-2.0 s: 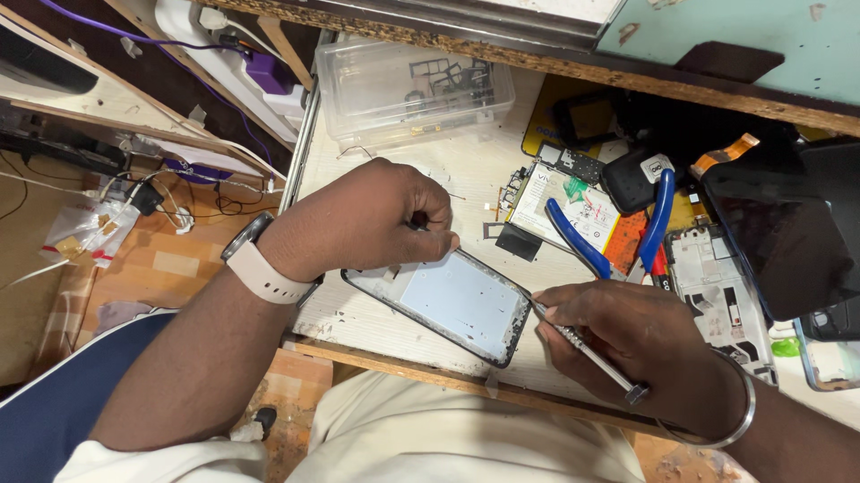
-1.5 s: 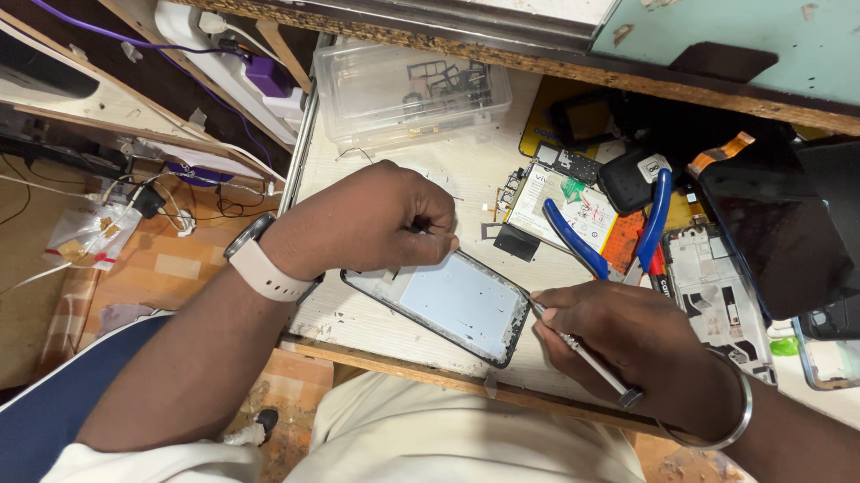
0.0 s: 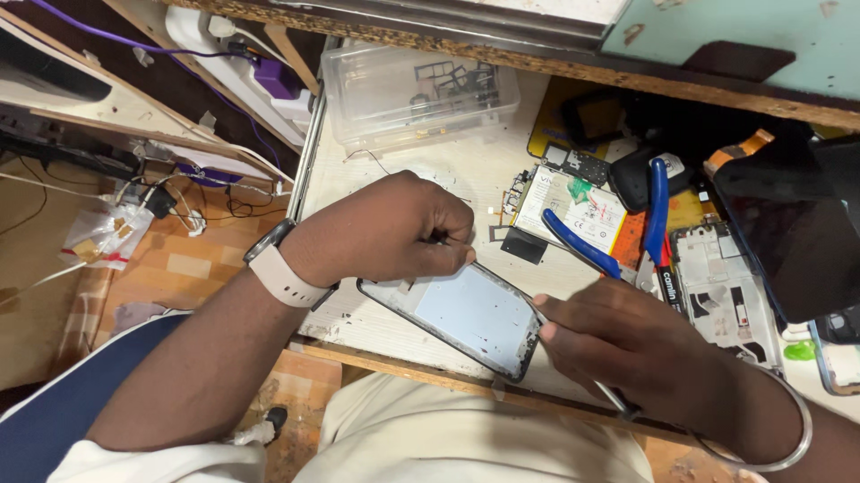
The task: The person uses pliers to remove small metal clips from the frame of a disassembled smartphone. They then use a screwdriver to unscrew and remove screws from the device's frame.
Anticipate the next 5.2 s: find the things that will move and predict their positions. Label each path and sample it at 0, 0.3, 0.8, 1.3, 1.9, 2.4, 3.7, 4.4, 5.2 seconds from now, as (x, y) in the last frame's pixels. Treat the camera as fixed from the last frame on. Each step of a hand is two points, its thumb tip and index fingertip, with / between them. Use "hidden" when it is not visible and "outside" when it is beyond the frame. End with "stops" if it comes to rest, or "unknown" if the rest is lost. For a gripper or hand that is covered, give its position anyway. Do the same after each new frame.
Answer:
smartphone frame: (454, 310) (453, 314) (454, 308) (459, 308) (475, 300) (476, 328) (481, 339) (479, 338) (487, 348)
silver precision screwdriver: (602, 386) (563, 371) (577, 367) (587, 369) (568, 345) (574, 376) (555, 372) (567, 382) (513, 320)
left hand: (468, 266)/(444, 261) (469, 268)/(445, 263) (468, 262)/(447, 257) (472, 260)/(448, 260) (459, 280)/(457, 225) (444, 284)/(428, 244) (452, 292)/(436, 252) (454, 291)/(428, 235) (451, 289)/(426, 226)
right hand: (565, 362)/(539, 336) (534, 337)/(516, 313) (540, 337)/(526, 308) (542, 344)/(527, 311) (546, 319)/(528, 299) (542, 371)/(532, 331) (525, 350)/(505, 321) (533, 357)/(515, 325) (475, 301)/(475, 288)

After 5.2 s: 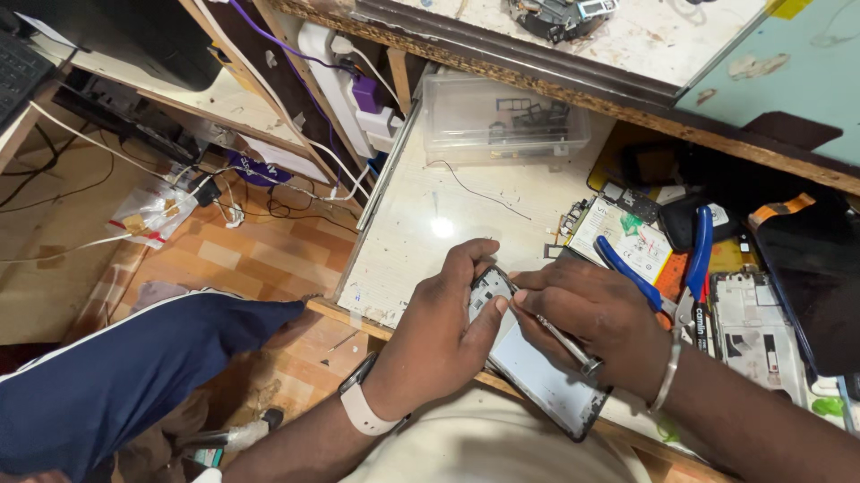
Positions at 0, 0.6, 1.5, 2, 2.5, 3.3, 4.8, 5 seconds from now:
smartphone frame: (533, 356) (535, 364) (532, 365) (534, 364) (536, 368) (527, 374) (517, 340) (518, 343)
silver precision screwdriver: (558, 335) (581, 328) (567, 336) (570, 326) (591, 301) (580, 292) (608, 325) (598, 321)
left hand: (506, 298)/(492, 238) (507, 312)/(481, 235) (507, 309)/(486, 240) (507, 307)/(486, 240) (508, 313)/(487, 243) (500, 314)/(485, 248) (485, 292)/(478, 246) (486, 294)/(479, 248)
right hand: (523, 314)/(527, 301) (537, 314)/(545, 300) (523, 319)/(539, 315) (522, 311)/(536, 304) (539, 301)/(552, 288) (530, 286)/(524, 273) (554, 324)/(564, 309) (546, 321)/(560, 301)

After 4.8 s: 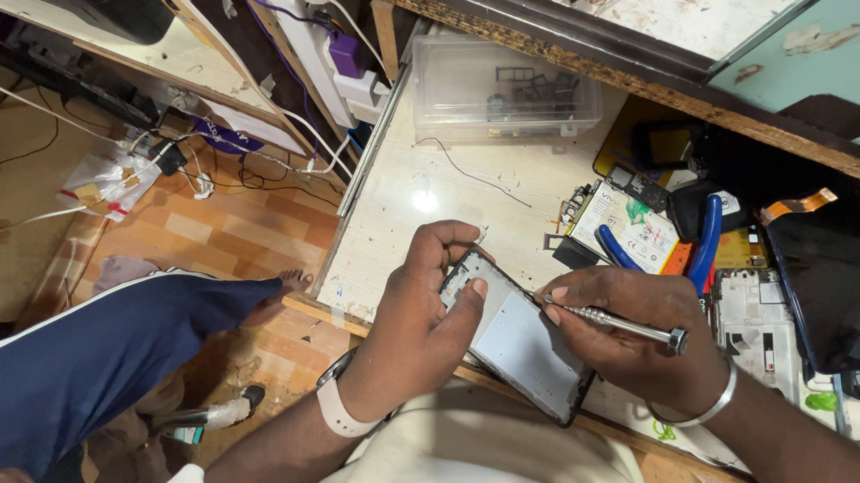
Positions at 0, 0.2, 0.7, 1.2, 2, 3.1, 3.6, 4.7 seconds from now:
smartphone frame: (515, 335) (516, 339) (514, 331) (517, 329) (516, 337) (515, 334) (525, 352) (506, 322)
silver precision screwdriver: (611, 319) (600, 314) (615, 311) (614, 297) (595, 299) (593, 294) (563, 301) (644, 388)
left hand: (480, 284)/(474, 232) (482, 286)/(475, 235) (477, 281)/(468, 232) (477, 278)/(469, 233) (478, 280)/(472, 238) (476, 278)/(470, 234) (490, 293)/(484, 241) (462, 274)/(454, 231)
right hand: (553, 317)/(565, 302) (544, 313)/(559, 292) (558, 316)/(566, 300) (558, 307)/(558, 290) (541, 305)/(542, 286) (545, 305)/(537, 285) (514, 297)/(522, 285) (592, 353)/(605, 338)

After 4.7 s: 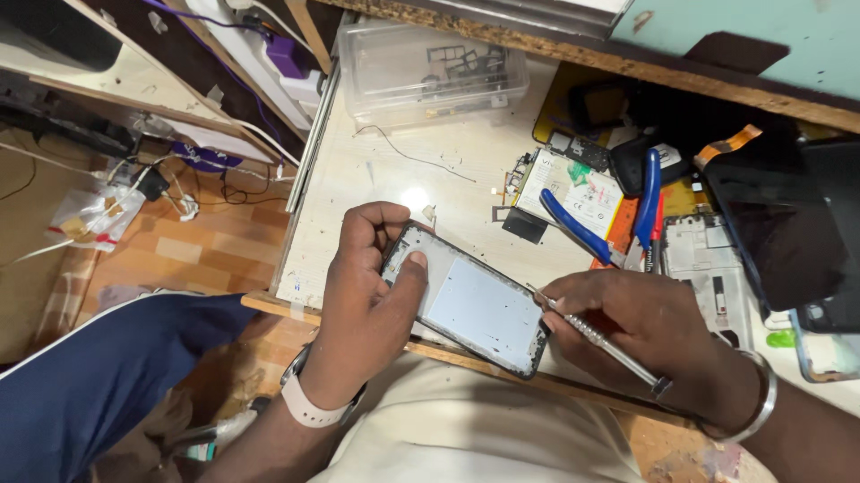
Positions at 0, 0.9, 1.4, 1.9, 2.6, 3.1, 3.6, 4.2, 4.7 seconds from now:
silver precision screwdriver: (602, 345) (601, 355) (607, 370) (580, 360) (529, 316) (501, 288) (555, 203) (575, 173) (567, 155)
black marker with red cap: (654, 248) (654, 248) (654, 248) (654, 248) (657, 235) (705, 278) (739, 291) stops
left hand: (417, 256)/(404, 214) (421, 260)/(418, 227) (432, 258)/(419, 227) (435, 257)/(424, 223) (440, 256)/(429, 221) (435, 255)/(414, 196) (438, 251)/(411, 186) (430, 254)/(403, 189) (417, 244)/(395, 187)
right hand: (549, 317)/(563, 301) (543, 325)/(566, 324) (548, 333)/(563, 332) (524, 320)/(515, 301) (480, 281)/(474, 273) (453, 256)/(457, 254) (479, 213)/(467, 198) (499, 199)/(487, 189) (506, 176)/(478, 172)

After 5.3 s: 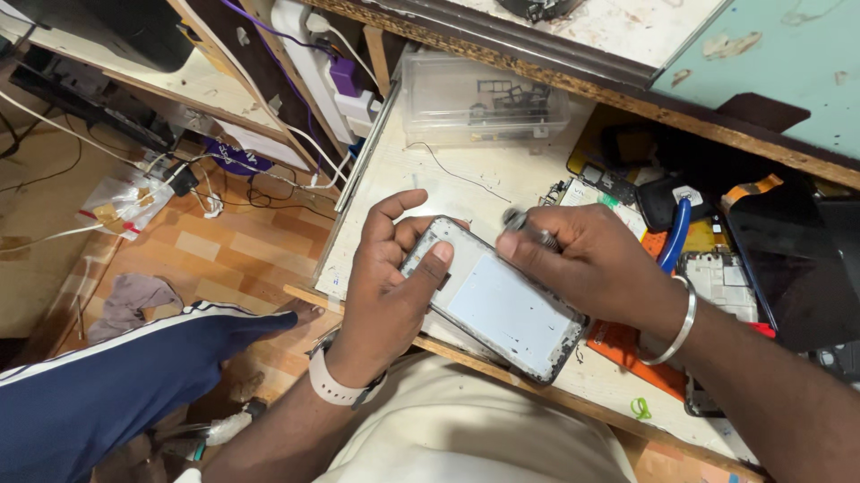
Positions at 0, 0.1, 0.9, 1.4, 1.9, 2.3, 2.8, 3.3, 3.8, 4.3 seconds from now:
smartphone frame: (494, 298) (491, 298) (461, 284) (478, 309) (476, 322) (474, 319) (474, 316) (465, 323) stops
silver precision screwdriver: (531, 231) (517, 247) (613, 182) (626, 253) (638, 277) (599, 313) (601, 309) (612, 290) (614, 268) (621, 293)
left hand: (445, 247)/(426, 196) (447, 252)/(429, 198) (455, 241)/(475, 224) (479, 273)/(502, 233) (477, 293)/(504, 235) (474, 287)/(493, 227) (471, 282)/(487, 225) (470, 288)/(496, 237) stops
right hand: (505, 250)/(531, 277) (498, 272)/(524, 281) (575, 169)/(539, 208) (578, 236)/(572, 223) (599, 270)/(602, 243) (569, 301)/(585, 283) (566, 297)/(585, 286) (569, 290)/(575, 276) (573, 274)/(574, 259) (560, 289)/(573, 276)

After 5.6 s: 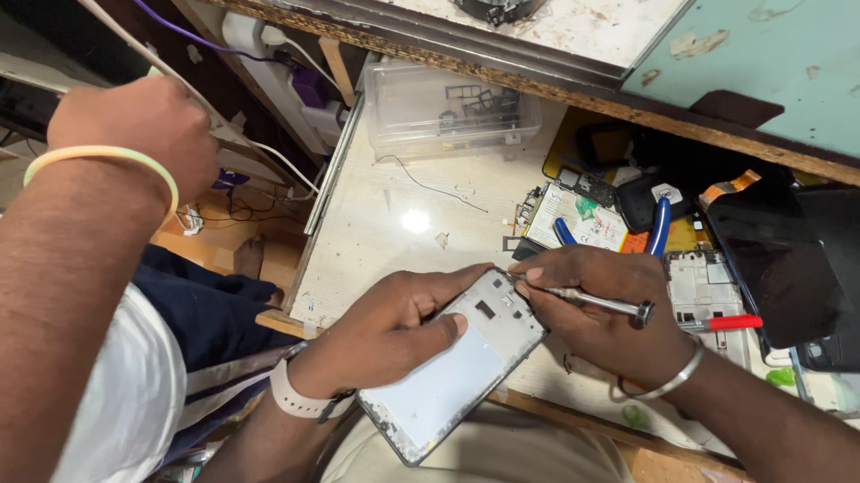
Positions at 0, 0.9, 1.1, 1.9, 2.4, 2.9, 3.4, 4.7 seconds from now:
smartphone frame: (453, 362) (453, 350) (453, 343) (455, 345) (454, 344) (456, 354) stops
silver precision screwdriver: (586, 297) (575, 279) (602, 280) (604, 286) (609, 285) (588, 278) (597, 287) (580, 297)
left hand: (460, 325)/(501, 275) (461, 315)/(501, 263) (461, 306)/(489, 252) (464, 313)/(492, 256) (462, 308)/(490, 253) (463, 322)/(503, 267) (462, 310)/(490, 255) (461, 320)/(500, 262)

